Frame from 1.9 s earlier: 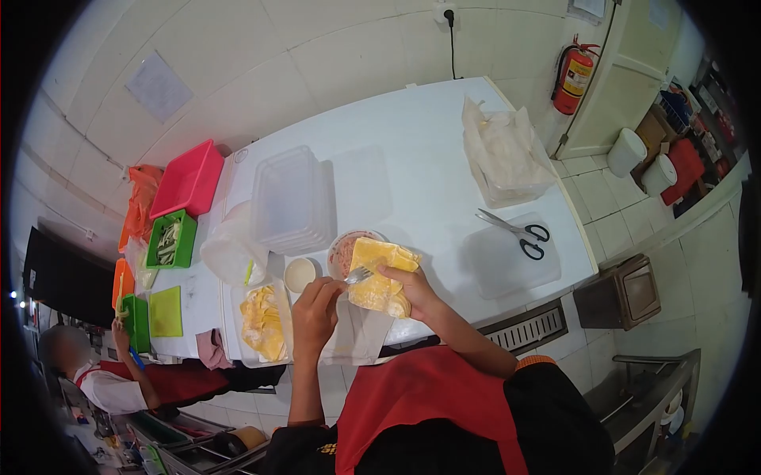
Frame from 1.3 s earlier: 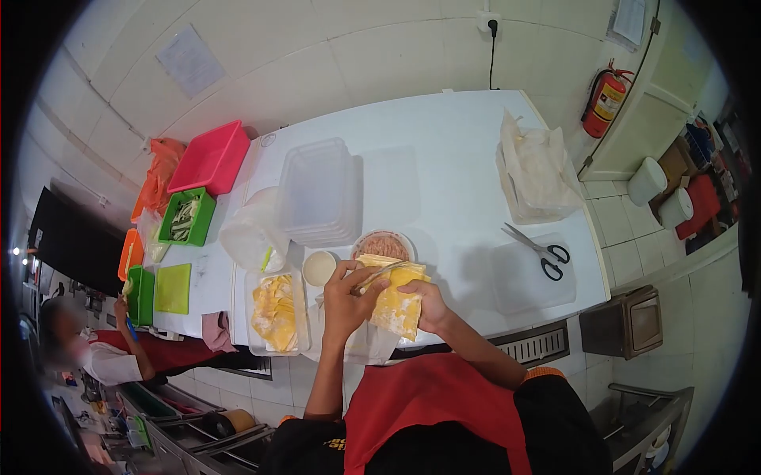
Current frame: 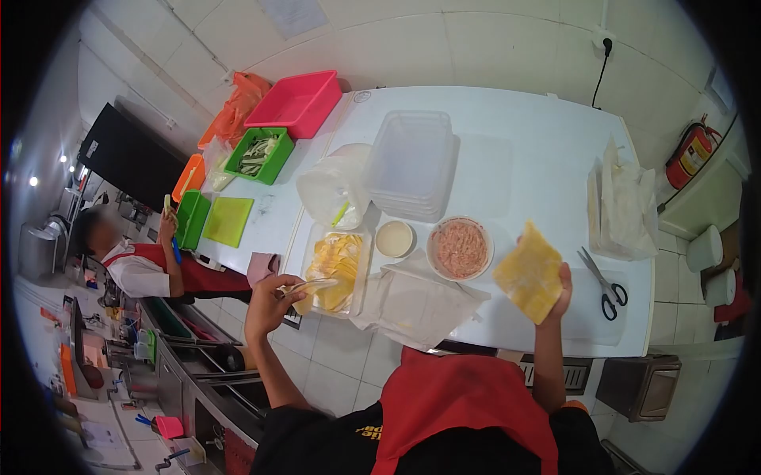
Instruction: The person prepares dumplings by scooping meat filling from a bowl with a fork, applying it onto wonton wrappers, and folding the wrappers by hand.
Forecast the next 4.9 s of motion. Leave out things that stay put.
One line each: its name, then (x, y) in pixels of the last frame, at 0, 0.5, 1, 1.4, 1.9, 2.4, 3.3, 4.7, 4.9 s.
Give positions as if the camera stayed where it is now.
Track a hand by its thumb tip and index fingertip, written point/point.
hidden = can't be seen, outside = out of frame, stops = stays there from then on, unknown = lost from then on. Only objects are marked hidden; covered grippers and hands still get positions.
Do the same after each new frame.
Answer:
metal fork: (303, 286) (328, 256) (330, 255) (428, 255) (427, 251) (427, 244) (441, 261) (481, 248) (483, 248)
stack of yellow wonton wrappers: (530, 274) (556, 277) (558, 288) (513, 295) (500, 295) (498, 296) (501, 297) (505, 276) (506, 275)
folded yellow wonton: (312, 289) (338, 262) (340, 267) hidden hidden hidden hidden hidden hidden
left hand: (304, 294)/(301, 284) (325, 272)/(322, 262) (324, 266)/(317, 253) (408, 267)/(419, 261) (405, 258)/(419, 255) (410, 243)/(416, 243) (428, 268)/(435, 262) (458, 261)/(463, 251) (461, 255)/(466, 247)
right hand: (564, 261)/(531, 238) (589, 269)/(562, 243) (596, 289)/(564, 250) (537, 283)/(518, 274) (521, 281)/(502, 272) (518, 283)/(496, 273) (521, 289)/(497, 274) (529, 283)/(507, 255) (529, 285)/(508, 256)

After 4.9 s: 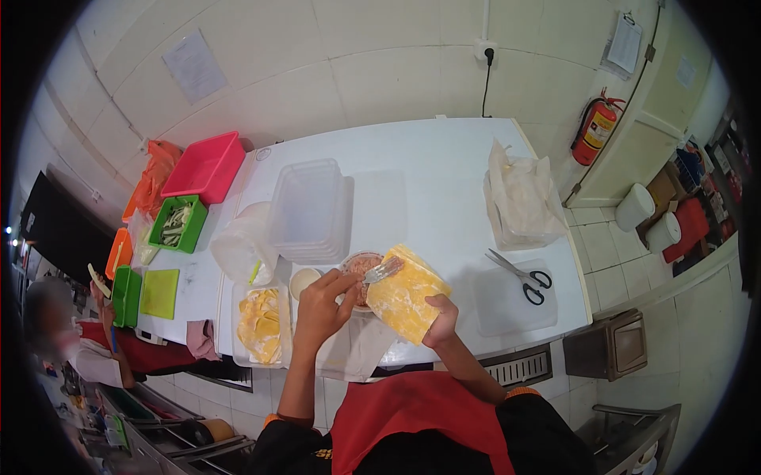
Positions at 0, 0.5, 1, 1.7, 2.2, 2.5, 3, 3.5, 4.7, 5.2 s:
metal fork: (373, 275) (363, 287) (358, 296) (367, 297) (348, 320) (252, 338) (247, 283) (322, 297) (341, 293) (358, 300)
stack of yellow wonton wrappers: (407, 294) (396, 292) (379, 302) (381, 306) (376, 297) (406, 285) (457, 282) (434, 306) (415, 312) (418, 312)
folded yellow wonton: hidden hidden hidden hidden (370, 311) (280, 335) (264, 312) (259, 314) hidden hidden
left hand: (355, 287)/(358, 278) (352, 296)/(352, 290) (362, 296)/(353, 281) (369, 297)/(362, 285) (349, 311)/(345, 297) (260, 337)/(257, 325) (254, 300)/(249, 293) (304, 313)/(312, 304) (325, 299)/(334, 294) (347, 307)/(348, 300)
right hand: (429, 298)/(405, 277) (397, 280)/(389, 270) (384, 296)/(368, 288) (386, 296)/(368, 291) (400, 280)/(375, 277) (444, 268)/(414, 262) (511, 281)/(456, 245) (456, 290)/(431, 285) (432, 297)/(409, 292) (436, 298)/(412, 291)

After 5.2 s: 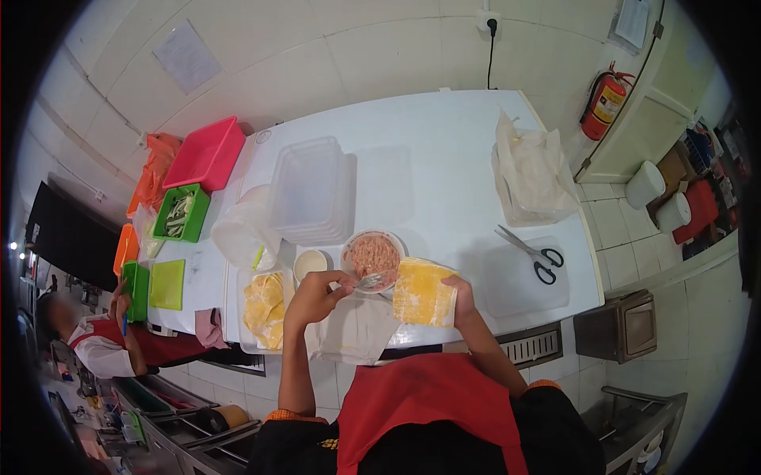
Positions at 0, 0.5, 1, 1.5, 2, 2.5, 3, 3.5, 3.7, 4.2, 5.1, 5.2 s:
metal fork: (361, 283) (392, 248) (386, 251) (363, 253) (373, 260) (369, 266) (334, 277) (360, 265) (348, 277) (357, 286) (375, 285) (376, 284)
stack of yellow wonton wrappers: (426, 293) (421, 266) (421, 266) (412, 272) (411, 273) (403, 267) (404, 265) (389, 283) (389, 285) (386, 293) (390, 301) (390, 301)
left hand: (350, 290)/(352, 282) (377, 281)/(383, 261) (351, 280)/(362, 262) (332, 273)/(344, 258) (354, 278)/(358, 264) (356, 282)/(355, 273) (330, 294)/(327, 282) (367, 271)/(366, 260) (360, 282)/(360, 264) (346, 291)/(350, 280) (370, 294)/(368, 286) (370, 294)/(366, 285)
right hand: (444, 278)/(419, 271) (442, 264)/(418, 245) (452, 255)/(421, 237) (440, 261)/(410, 247) (434, 268)/(406, 252) (409, 248)/(395, 244) (400, 257)/(395, 245) (393, 275)/(372, 266) (399, 269)/(374, 262) (399, 267)/(370, 267) (398, 273)/(371, 276) (398, 274)/(372, 277)

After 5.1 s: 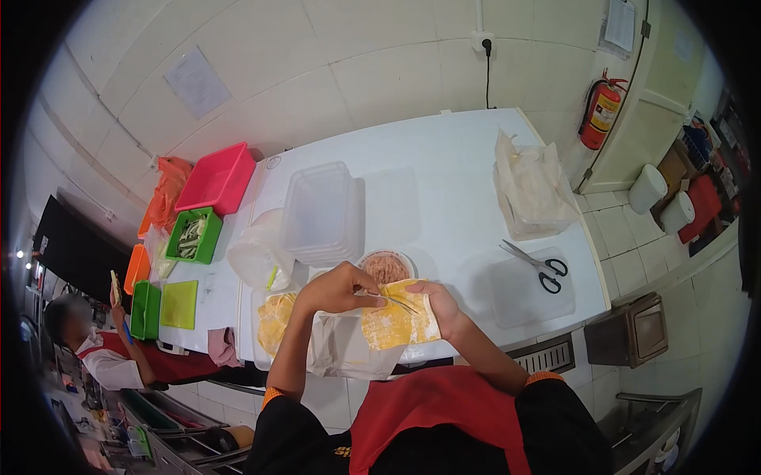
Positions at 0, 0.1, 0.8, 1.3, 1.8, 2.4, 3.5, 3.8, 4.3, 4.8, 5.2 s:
metal fork: (386, 298) (387, 297) (387, 298) (377, 295) (355, 318) (360, 287) hidden hidden hidden hidden hidden
stack of yellow wonton wrappers: (401, 313) (400, 314) (400, 316) (402, 317) (409, 321) (442, 301) (425, 300) (426, 300) (418, 302) (417, 303) (414, 308)
left hand: (382, 307)/(379, 300) (381, 307)/(377, 299) (377, 313)/(381, 300) (371, 316)/(370, 302) (351, 316)/(371, 303) (357, 295)/(357, 288) (403, 301)/(398, 283) (401, 309)/(405, 292) (401, 319)/(407, 301) (409, 299)/(407, 289) (406, 287)/(403, 282)
right hand: (408, 287)/(383, 291) (407, 288)/(383, 292) (407, 289)/(383, 294) (410, 289)/(383, 293) (424, 296)/(395, 294) (470, 281)/(435, 273) (440, 312)/(412, 284) (440, 309)/(414, 286) (436, 303)/(408, 287) (429, 303)/(400, 281) (427, 305)/(399, 286)

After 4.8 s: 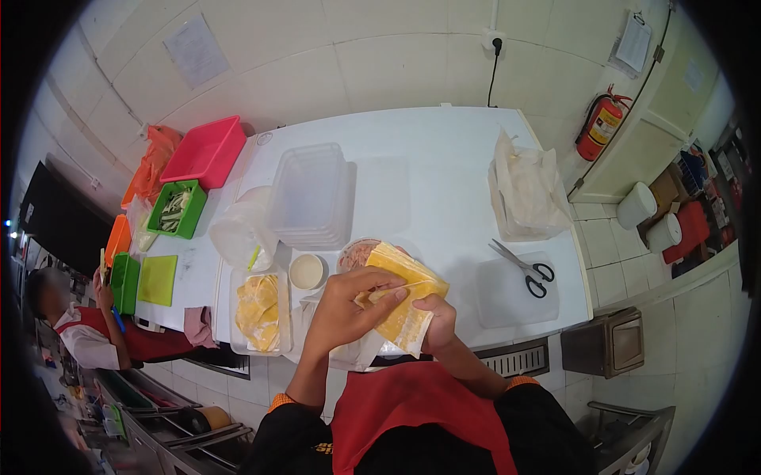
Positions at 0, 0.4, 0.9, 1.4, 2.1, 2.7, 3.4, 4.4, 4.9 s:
left hand: (401, 293)/(399, 282) (398, 280)/(395, 275) (385, 302)/(388, 289) (383, 303)/(386, 295) (365, 288)/(369, 276) (402, 289)/(384, 288) (399, 279)/(387, 275) (386, 290)/(382, 282) (384, 291)/(381, 283)
right hand: (419, 299)/(390, 273) (417, 300)/(388, 278) (430, 294)/(398, 271) (428, 298)/(392, 278) (425, 300)/(392, 279) (421, 306)/(390, 278) (417, 305)/(392, 279) (420, 303)/(401, 260) (420, 301)/(401, 259)

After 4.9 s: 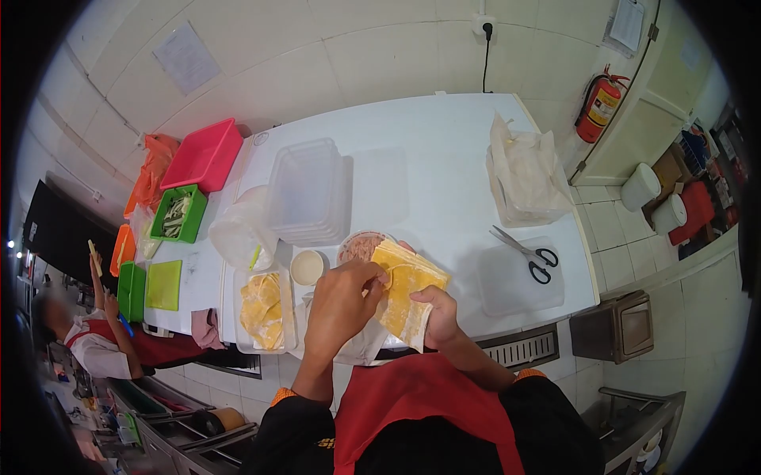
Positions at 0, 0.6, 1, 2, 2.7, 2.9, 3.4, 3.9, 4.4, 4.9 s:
stack of yellow wonton wrappers: (409, 293) (402, 295) (402, 291) (399, 286) (404, 279) (407, 277) (410, 272) (436, 271) (419, 281) (432, 281)
folded yellow wonton: hidden hidden hidden hidden hidden (398, 294) (354, 299) (237, 326) (262, 302) (262, 302)
left hand: (379, 283)/(376, 275) (362, 274)/(367, 263) (380, 291)/(378, 271) (381, 291)/(382, 275) (397, 295)/(390, 283) (381, 287)/(377, 276) (336, 291)/(335, 282) (219, 322)/(217, 315) (246, 296)/(245, 289) (246, 287)/(247, 281)
right hand: (415, 292)/(396, 251) (420, 287)/(387, 264) (422, 283)/(389, 262) (433, 254)/(393, 249) (442, 252)/(406, 239) (435, 253)/(406, 241) (412, 264)/(398, 254) (455, 242)/(419, 228) (453, 256)/(414, 241) (462, 252)/(419, 242)

